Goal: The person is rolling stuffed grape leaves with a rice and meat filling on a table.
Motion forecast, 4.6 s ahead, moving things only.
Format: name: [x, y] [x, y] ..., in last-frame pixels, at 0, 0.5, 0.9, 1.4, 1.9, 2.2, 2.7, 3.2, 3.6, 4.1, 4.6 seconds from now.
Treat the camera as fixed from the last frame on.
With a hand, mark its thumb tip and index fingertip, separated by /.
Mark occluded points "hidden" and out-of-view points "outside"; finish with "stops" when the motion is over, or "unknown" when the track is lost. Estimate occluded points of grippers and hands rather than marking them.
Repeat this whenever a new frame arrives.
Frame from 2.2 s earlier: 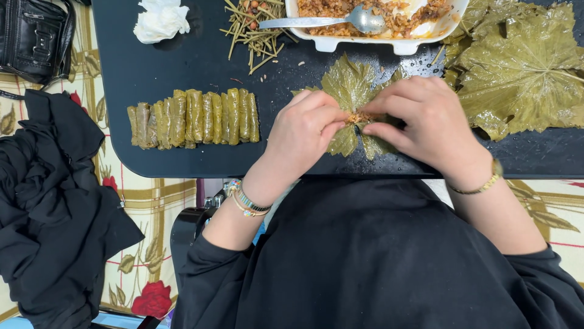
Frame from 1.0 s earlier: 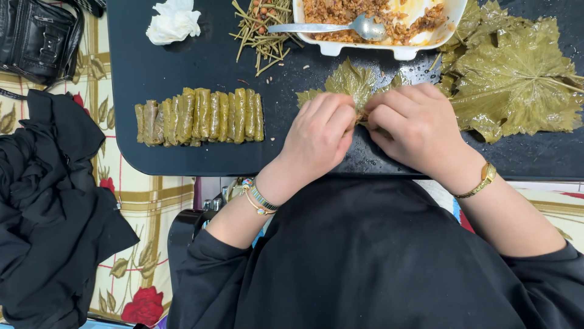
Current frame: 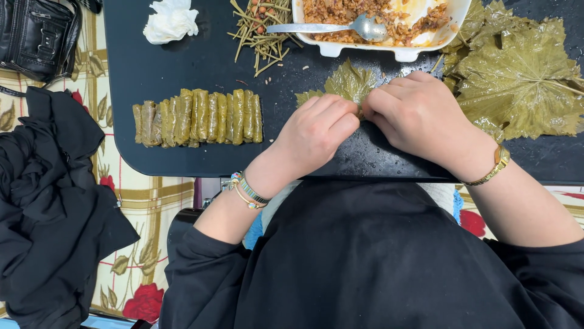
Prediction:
grape leaf rolled around filling: [354, 96] [357, 95] [361, 93] [361, 95] [357, 95] [359, 95] [350, 93] [348, 90] [340, 97] [344, 97] [354, 98]
left hand: [348, 127]/[351, 123] [353, 111]/[356, 109] [350, 106]/[353, 104] [348, 105]/[348, 90] [354, 129]/[362, 109] [356, 129]/[372, 103] [358, 126]/[367, 111] [350, 120]/[355, 108] [322, 126]/[321, 113] [331, 118]/[332, 114] [334, 106]/[346, 85]
right hand: [371, 116]/[376, 114] [369, 108]/[373, 97] [373, 109]/[378, 105] [368, 122]/[365, 112] [371, 121]/[370, 111] [402, 114]/[400, 111] [379, 114]/[384, 112] [368, 108]/[372, 108] [362, 125]/[333, 108] [362, 125]/[341, 113] [363, 121]/[363, 111]

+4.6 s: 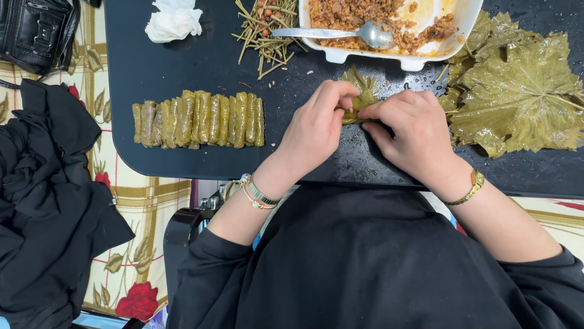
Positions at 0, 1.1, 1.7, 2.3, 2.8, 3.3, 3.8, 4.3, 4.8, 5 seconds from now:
grape leaf rolled around filling: [358, 102] [357, 98] [350, 95] [363, 94] [359, 95] [360, 96] [372, 96] [367, 101] [362, 106] [362, 103]
left hand: [338, 110]/[350, 89] [346, 105]/[351, 103] [331, 90]/[327, 85] [347, 103]/[344, 96] [348, 110]/[349, 105] [348, 104]/[350, 101] [360, 109]/[362, 102] [359, 106]/[359, 103] [342, 104]/[361, 88] [342, 99]/[360, 77]
right hand: [366, 126]/[366, 116] [368, 105]/[368, 101] [366, 113]/[361, 103] [368, 117]/[367, 105] [367, 113]/[368, 104] [368, 115]/[372, 107] [376, 116]/[385, 98] [376, 117]/[378, 106] [375, 121]/[374, 108] [376, 120]/[373, 108]

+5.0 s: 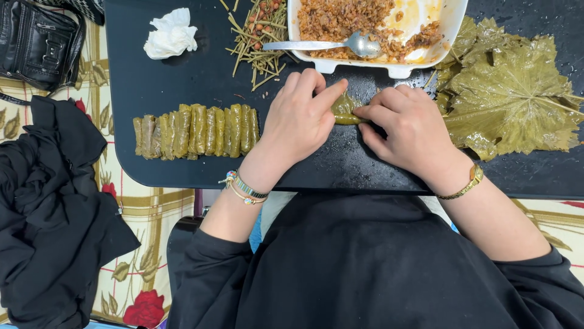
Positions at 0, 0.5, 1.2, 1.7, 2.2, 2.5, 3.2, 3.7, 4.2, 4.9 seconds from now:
grape leaf rolled around filling: [347, 112] [354, 112] [353, 101] [353, 95] [341, 120] [312, 135] [262, 128] [253, 140] stops
lobed grape leaf: [509, 97] [509, 97] [509, 97] [509, 97] [509, 97] [509, 97] [509, 97] [509, 97] [539, 132] [446, 154]
left hand: [328, 109]/[344, 87] [344, 123]/[346, 115] [347, 109]/[349, 101] [343, 104]/[346, 92] [329, 131]/[328, 121] [286, 155]/[282, 148] [258, 149]/[250, 145] [465, 136]/[473, 127] [559, 109]/[563, 101] [457, 143]/[462, 134]
right hand: [363, 127]/[359, 116] [362, 126]/[358, 106] [368, 119]/[359, 101] [371, 120]/[359, 92] [375, 116]/[371, 93] [312, 160]/[320, 143] [311, 171]/[309, 152] [473, 152]/[488, 142] [582, 138]/outside [451, 146]/[468, 121]

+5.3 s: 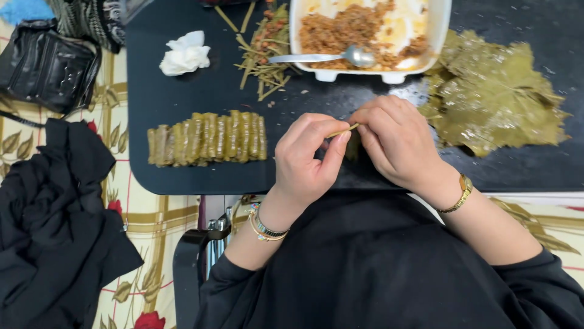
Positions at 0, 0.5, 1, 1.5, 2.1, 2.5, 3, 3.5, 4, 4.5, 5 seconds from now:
lobed grape leaf: [354, 146] [335, 157] [344, 165] [339, 135] [349, 116] [347, 115] [320, 123] [348, 129] [382, 133] [381, 137] [382, 128]
thin grape leaf stem: [341, 132] [307, 123] [313, 122] hidden hidden hidden hidden hidden hidden hidden hidden
left hand: [347, 133]/[344, 126] [305, 127]/[301, 120] [305, 117]/[303, 112] [263, 84]/[261, 72] [357, 139]/[355, 124] [365, 140]/[356, 114] [289, 112]/[299, 104] [313, 121]/[311, 112] [350, 124]/[343, 120] [347, 123]/[346, 120] [357, 126]/[357, 105]
right hand: [361, 128]/[356, 122] [323, 129]/[321, 129] [331, 133]/[327, 141] [341, 109]/[329, 99] [375, 96]/[339, 82] [379, 100]/[339, 81] [345, 124]/[341, 103] [367, 128]/[365, 107] [385, 132]/[403, 108] [383, 140]/[398, 116] [392, 110]/[394, 99]

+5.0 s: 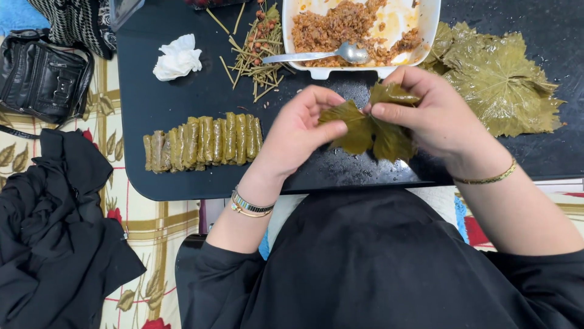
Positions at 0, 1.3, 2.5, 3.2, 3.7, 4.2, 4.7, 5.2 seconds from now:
lobed grape leaf: [370, 126] [344, 122] [342, 119] [340, 113] [338, 112] [356, 121] [351, 122] [351, 122]
metal spoon: [327, 55] [327, 55] [327, 55] [327, 55] [327, 55] [327, 55] [327, 55] [341, 47]
left hand: [343, 127]/[341, 105] [328, 156]/[326, 149] [321, 151]/[328, 141] [328, 142]/[325, 139] [322, 155]/[327, 146] [347, 132]/[354, 109] [360, 111]/[363, 89] [303, 56]/[303, 58]
right hand: [377, 109]/[379, 97] [378, 146]/[377, 141] [375, 140]/[370, 133] [339, 142]/[339, 137] [345, 152]/[346, 148] [367, 142]/[370, 102] [373, 131]/[381, 104] [411, 74]/[415, 68]

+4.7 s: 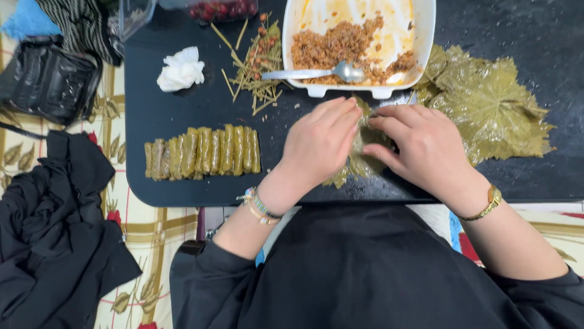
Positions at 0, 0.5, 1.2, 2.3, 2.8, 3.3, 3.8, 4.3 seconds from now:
metal spoon: [324, 72] [336, 69] [350, 73] [358, 80] [369, 73] [376, 71] [361, 76] [310, 134]
spoonful of rice and meat filling: hidden hidden hidden [379, 77] [398, 68] [394, 69] [388, 77] [321, 134]
left hand: [354, 131]/[357, 110] [300, 74]/[300, 77] [328, 88]/[334, 74] [324, 115]/[339, 87] [342, 77]/[352, 77] [343, 84]/[351, 79] [328, 72]/[338, 72] [285, 134]/[292, 133]
right hand: [366, 151]/[375, 125] [406, 97]/[410, 91] [406, 92]/[410, 89] [407, 91]/[412, 92] [406, 91]/[426, 85] [410, 93]/[428, 86] [410, 99]/[431, 89] [345, 149]/[330, 132]

